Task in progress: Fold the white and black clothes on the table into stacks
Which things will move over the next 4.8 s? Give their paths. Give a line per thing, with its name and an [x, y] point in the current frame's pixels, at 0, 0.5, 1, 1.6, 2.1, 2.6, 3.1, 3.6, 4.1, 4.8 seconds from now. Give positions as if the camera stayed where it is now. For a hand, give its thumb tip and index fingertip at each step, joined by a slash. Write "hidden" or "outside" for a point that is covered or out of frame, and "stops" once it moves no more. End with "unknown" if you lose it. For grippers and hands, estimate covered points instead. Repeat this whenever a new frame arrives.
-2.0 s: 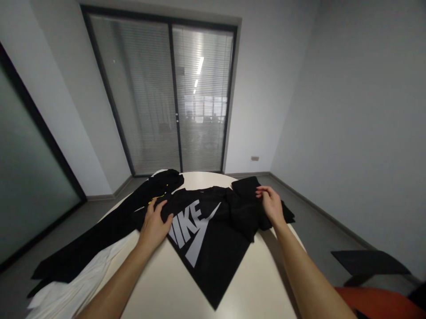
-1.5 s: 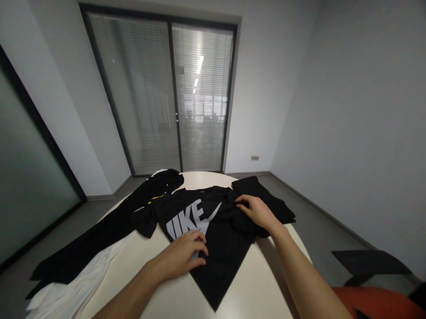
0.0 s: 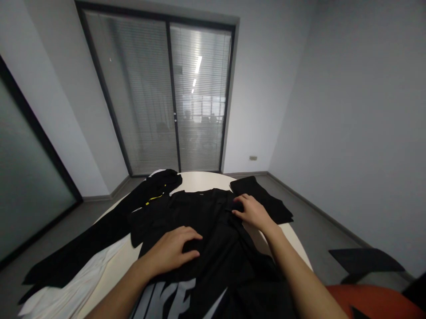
left hand: [198, 257]/[203, 243] [195, 256]/[199, 231] [160, 214]/[155, 209] [151, 214]/[139, 203] [157, 219]/[152, 214] [144, 219]/[153, 211] [178, 230]/[179, 215] [189, 254]/[189, 224] [189, 234]/[185, 215] [183, 225]/[181, 212]
right hand: [235, 211]/[235, 205] [260, 190]/[264, 187] [258, 200]/[262, 185] [252, 200]/[261, 190] [250, 203]/[257, 208] [252, 198]/[248, 195] [245, 203]/[245, 195] [220, 252]/[212, 213] [210, 231]/[209, 207] [214, 229]/[218, 216]

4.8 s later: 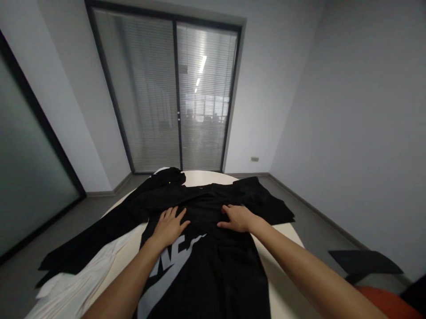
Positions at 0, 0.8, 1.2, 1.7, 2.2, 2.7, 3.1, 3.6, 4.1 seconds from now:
left hand: [188, 221]/[186, 209] [195, 244]/[192, 218] [193, 246]/[193, 222] [208, 280]/[211, 236] [202, 272]/[206, 235] [196, 241]/[194, 226] [161, 206]/[153, 199] [152, 201]/[147, 188] [151, 207]/[144, 201]
right hand: [218, 226]/[222, 214] [229, 259]/[226, 257] [234, 245]/[236, 240] [241, 224]/[238, 219] [222, 257]/[216, 221] [209, 219]/[213, 209] [199, 215]/[202, 202] [200, 216]/[203, 203] unknown

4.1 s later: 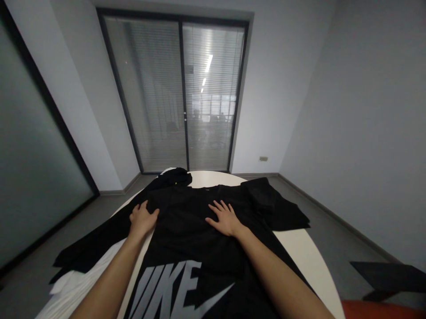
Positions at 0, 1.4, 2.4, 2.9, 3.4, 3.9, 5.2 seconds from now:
left hand: [157, 208]/[150, 202] [152, 197]/[135, 189] [173, 210]/[171, 205] [180, 218]/[186, 213] [173, 212]/[171, 202] [164, 212]/[167, 204] [163, 210]/[165, 205]

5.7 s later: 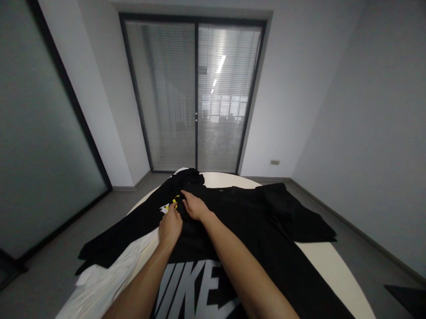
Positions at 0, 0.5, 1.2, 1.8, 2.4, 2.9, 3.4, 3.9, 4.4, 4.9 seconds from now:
left hand: [176, 211]/[177, 204] [198, 226]/[199, 214] [205, 230]/[205, 217] unknown
right hand: [184, 201]/[182, 192] [261, 194]/[263, 190] [287, 189]/[288, 184] [278, 186]/[272, 180] [251, 198]/[256, 196] [267, 204]/[268, 202] [269, 205]/[273, 202] [253, 200]/[258, 194] [220, 215]/[223, 204] [208, 201]/[208, 199]

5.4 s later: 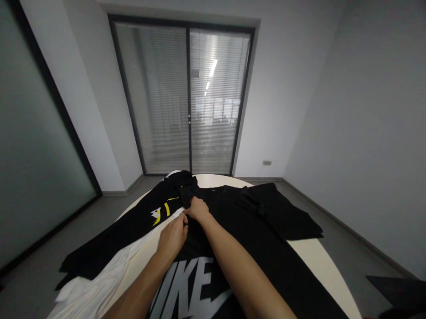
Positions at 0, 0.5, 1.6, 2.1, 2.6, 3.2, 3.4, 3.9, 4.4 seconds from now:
black Nike T-shirt: [228, 251] [227, 250] [234, 250] [237, 254] [236, 256] stops
left hand: [184, 227]/[187, 224] [181, 217]/[181, 213] [204, 233]/[204, 232] [203, 244]/[207, 245] [197, 257]/[206, 259] [207, 268]/[218, 266] [205, 283]/[216, 283] [202, 316]/[211, 318] outside/[207, 318]
right hand: [184, 213]/[190, 205] [181, 194]/[184, 197] [195, 204]/[198, 190] [209, 216]/[212, 209] [219, 222]/[219, 211] [223, 225]/[221, 217] stops

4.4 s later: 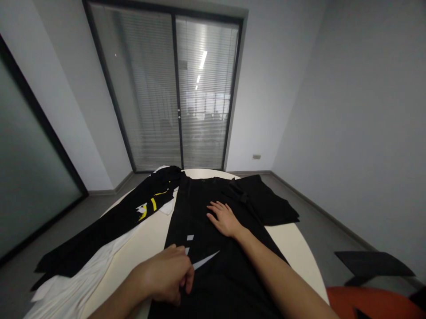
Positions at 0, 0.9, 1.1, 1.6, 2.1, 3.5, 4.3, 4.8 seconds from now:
left hand: [177, 308]/[186, 298] outside/[206, 314] outside outside outside outside [202, 243]/[200, 221] [202, 248]/[201, 221]

